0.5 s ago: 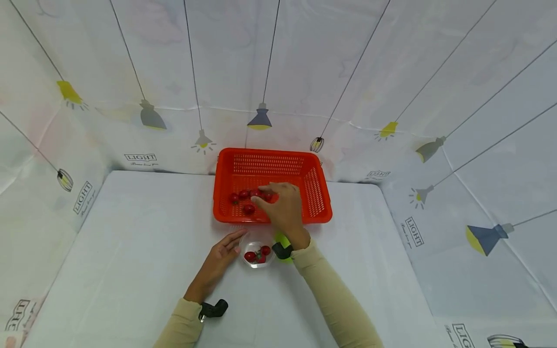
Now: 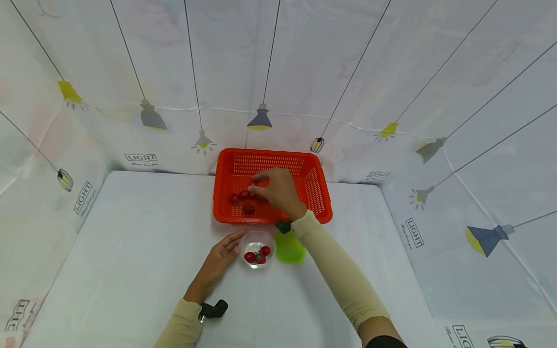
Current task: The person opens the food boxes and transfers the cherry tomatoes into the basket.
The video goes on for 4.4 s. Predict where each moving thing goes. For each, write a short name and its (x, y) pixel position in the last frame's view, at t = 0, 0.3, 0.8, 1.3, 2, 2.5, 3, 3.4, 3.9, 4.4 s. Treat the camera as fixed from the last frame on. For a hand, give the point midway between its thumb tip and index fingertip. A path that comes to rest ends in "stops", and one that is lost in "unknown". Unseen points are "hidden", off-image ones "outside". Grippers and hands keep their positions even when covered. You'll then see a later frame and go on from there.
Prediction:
right hand: (258, 184) (254, 183) (257, 190) (257, 192) (265, 189) (266, 232) (264, 247) (258, 252) (257, 254) (260, 250)

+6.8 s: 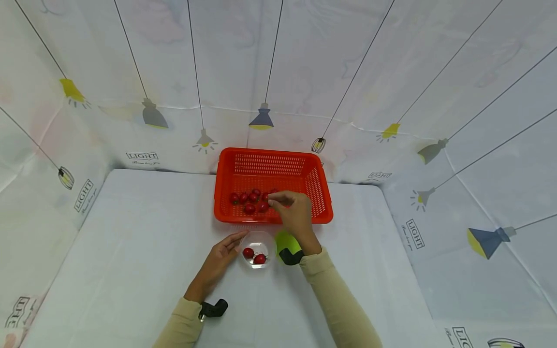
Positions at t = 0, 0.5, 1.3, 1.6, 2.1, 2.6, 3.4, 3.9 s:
red cherry tomato: (264, 206) (265, 197) (265, 183) (266, 185) (262, 190) stops
right hand: (275, 198) (277, 189) (277, 176) (278, 179) (274, 184) (270, 179) (262, 185) (266, 213)

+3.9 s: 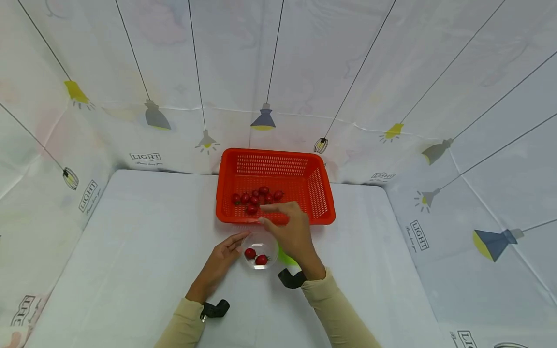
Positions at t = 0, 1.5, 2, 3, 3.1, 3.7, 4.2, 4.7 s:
red cherry tomato: (250, 253) (250, 253) (250, 253) (255, 247) (256, 245) (259, 238) (261, 224) (267, 208)
right hand: (268, 214) (263, 247) (260, 250) (262, 245) (263, 244) (265, 237) (268, 224) (274, 208)

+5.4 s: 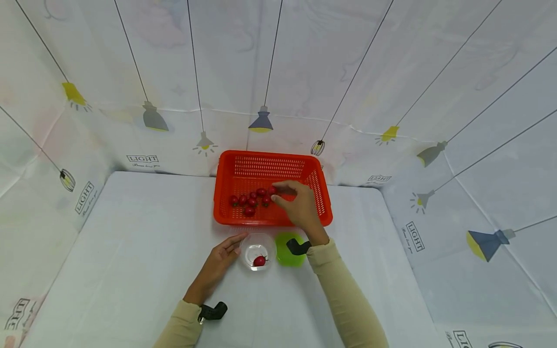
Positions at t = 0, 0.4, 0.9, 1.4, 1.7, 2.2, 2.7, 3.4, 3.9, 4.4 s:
right hand: (279, 190) (281, 187) (279, 183) (278, 184) (279, 186) (277, 190) (277, 193) (274, 184) (278, 187) (275, 205)

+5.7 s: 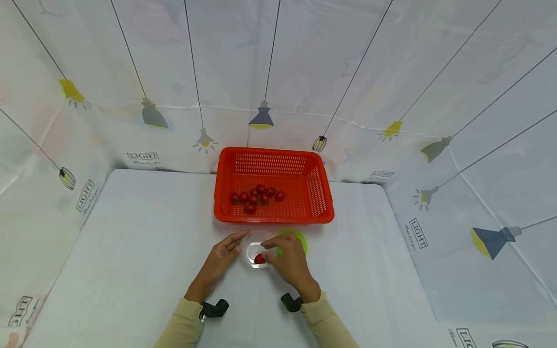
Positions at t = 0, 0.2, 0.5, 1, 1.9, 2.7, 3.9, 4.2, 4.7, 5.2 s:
red cherry tomato: (260, 258) (260, 258) (256, 258) (250, 255) (248, 248) (252, 246) (262, 243) (262, 238) (265, 221) (280, 196)
right hand: (270, 249) (269, 249) (267, 251) (262, 250) (256, 246) (260, 247) (269, 242) (270, 236) (273, 220) (286, 197)

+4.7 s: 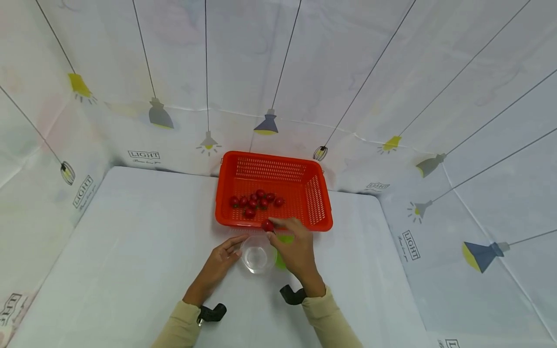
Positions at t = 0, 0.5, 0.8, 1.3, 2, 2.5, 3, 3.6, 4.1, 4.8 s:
red cherry tomato: (268, 225) (283, 201) (287, 195) (289, 188) (286, 191) (281, 195) stops
right hand: (275, 225) (289, 202) (293, 195) (297, 188) (293, 190) (289, 195) (288, 196) (286, 194) stops

